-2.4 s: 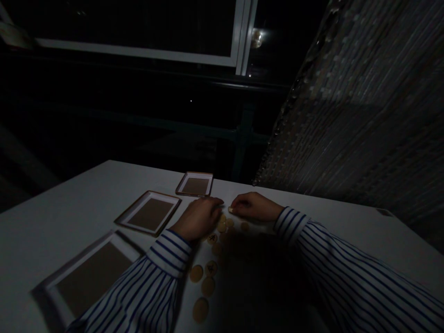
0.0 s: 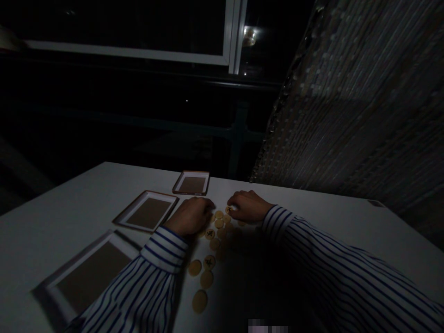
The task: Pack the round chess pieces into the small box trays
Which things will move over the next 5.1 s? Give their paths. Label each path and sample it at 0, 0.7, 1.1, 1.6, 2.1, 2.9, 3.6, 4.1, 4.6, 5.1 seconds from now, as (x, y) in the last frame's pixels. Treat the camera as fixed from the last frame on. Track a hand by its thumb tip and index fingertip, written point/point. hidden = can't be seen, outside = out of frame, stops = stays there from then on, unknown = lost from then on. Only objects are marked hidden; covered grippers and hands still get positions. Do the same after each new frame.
round wooden chess piece with black character: hidden hidden (217, 204) (220, 199) (218, 199) (214, 202) (212, 207) stops
left hand: (210, 213)/(215, 209) (212, 218)/(218, 216) (218, 205)/(219, 205) (218, 198)/(219, 201) (217, 197)/(217, 202) (191, 206)/(193, 200) (198, 216)/(201, 211) (199, 218)/(203, 213) (201, 215)/(206, 208) (215, 215)/(214, 204)
right hand: (230, 212)/(228, 206) (229, 210)/(227, 203) (231, 206)/(227, 199) (226, 202)/(220, 198) (220, 199)/(217, 199) (216, 206)/(214, 198) (212, 210)/(214, 207) (216, 215)/(219, 209) (218, 213)/(218, 208) (218, 204)/(216, 205)

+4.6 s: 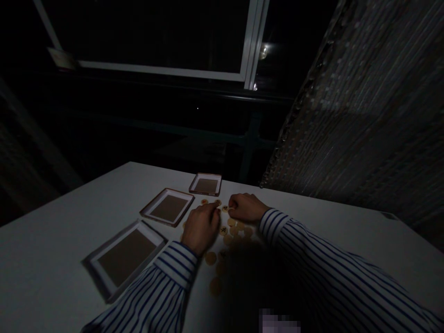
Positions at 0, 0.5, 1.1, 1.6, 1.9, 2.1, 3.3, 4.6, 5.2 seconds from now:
round wooden chess piece with dark character: hidden (228, 206) (227, 209) (226, 205) (224, 206) (224, 208) (224, 216) stops
left hand: (218, 211)/(221, 206) (229, 213)/(229, 203) (229, 212)/(229, 204) (226, 206)/(226, 203) (222, 204)/(222, 204) (218, 203)/(218, 203) (218, 206)/(220, 205) (231, 215)/(231, 208) (232, 214)/(230, 206)
right hand: (231, 211)/(231, 207) (232, 203)/(230, 204) (230, 206)/(229, 206) (229, 205)/(223, 202) (226, 211)/(221, 206) (227, 213)/(223, 209) (230, 224)/(230, 217) (231, 207)/(229, 208) (232, 209)/(231, 209)

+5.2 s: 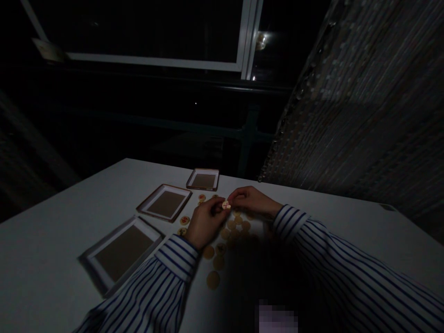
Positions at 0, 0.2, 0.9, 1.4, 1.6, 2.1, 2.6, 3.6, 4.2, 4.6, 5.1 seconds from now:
round wooden chess piece with red character: hidden hidden hidden hidden hidden hidden hidden (229, 209) (227, 207) (233, 210) (254, 222)
left hand: (229, 208)/(228, 201) (227, 205)/(226, 202) (219, 202)/(220, 201) (216, 202)/(217, 200) (216, 203)/(217, 201) (217, 204)/(219, 202) (218, 205)/(220, 203) (232, 211)/(231, 206) (230, 211)/(229, 205) (237, 216)/(232, 207) (258, 228)/(254, 217)
right hand: (229, 203)/(228, 203) (230, 203)/(227, 202) (230, 206)/(227, 201) (230, 202)/(232, 199) (231, 202)/(232, 199) (235, 211)/(239, 208) (235, 210)/(237, 208) (231, 204)/(228, 208) (238, 202)/(234, 204) (255, 201)/(249, 203) (281, 218)/(272, 217)

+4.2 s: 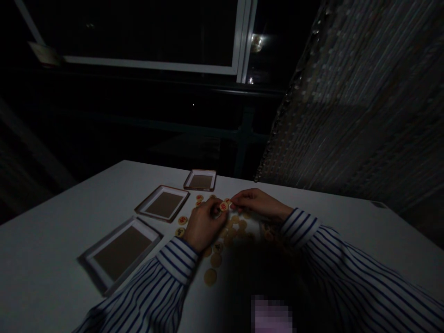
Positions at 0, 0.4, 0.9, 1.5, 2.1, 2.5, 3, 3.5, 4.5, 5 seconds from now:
round wooden chess piece with red character: (223, 206) (229, 210) (249, 220) (267, 218) (264, 226) stops
left hand: (226, 210)/(226, 205) (233, 215)/(229, 206) (253, 226)/(249, 215) (271, 223)/(268, 215) (266, 231)/(263, 220) (268, 234)/(266, 223) (270, 235)/(263, 223) (272, 230)/(265, 224) (271, 230)/(266, 225) (268, 231)/(266, 226)
right hand: (234, 201)/(230, 204) (249, 201)/(244, 202) (274, 216)/(266, 215) (282, 215)/(274, 214) (275, 220)/(270, 219) (273, 227)/(268, 224) (273, 225)/(269, 223) (273, 227)/(269, 223) stops

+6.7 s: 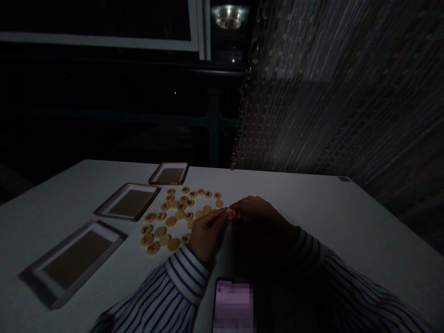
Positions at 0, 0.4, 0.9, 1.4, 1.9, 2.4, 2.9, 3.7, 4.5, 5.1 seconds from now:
round wooden chess piece with red character: (231, 214) (236, 207) (240, 207) (240, 211) (239, 211) stops
right hand: (232, 220)/(229, 213) (239, 214)/(235, 205) (244, 212)/(241, 205) (243, 214)/(240, 209) (242, 213)/(241, 209) (241, 213)/(241, 211) (240, 211)/(240, 211) (240, 212)/(238, 211) (242, 210)/(239, 210) (245, 204)/(241, 204)

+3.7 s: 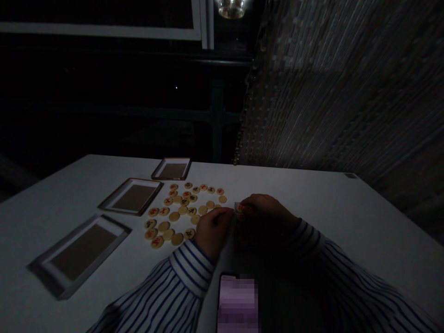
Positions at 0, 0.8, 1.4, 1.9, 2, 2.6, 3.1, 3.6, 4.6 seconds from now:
left hand: (232, 212)/(234, 213) (231, 213)/(234, 212) (229, 209)/(229, 210) (216, 165)/(216, 165) (210, 155)/(210, 156) (201, 174)/(200, 168) (203, 187)/(204, 179) (206, 188)/(207, 183) (207, 182)/(207, 175)
right hand: (244, 208)/(242, 207) (246, 206)/(243, 206) (250, 200)/(245, 200) (262, 188)/(253, 184) (265, 187)/(256, 182) (242, 167)/(234, 166) (233, 178)/(227, 175) (230, 181)/(224, 179) (230, 181)/(224, 179)

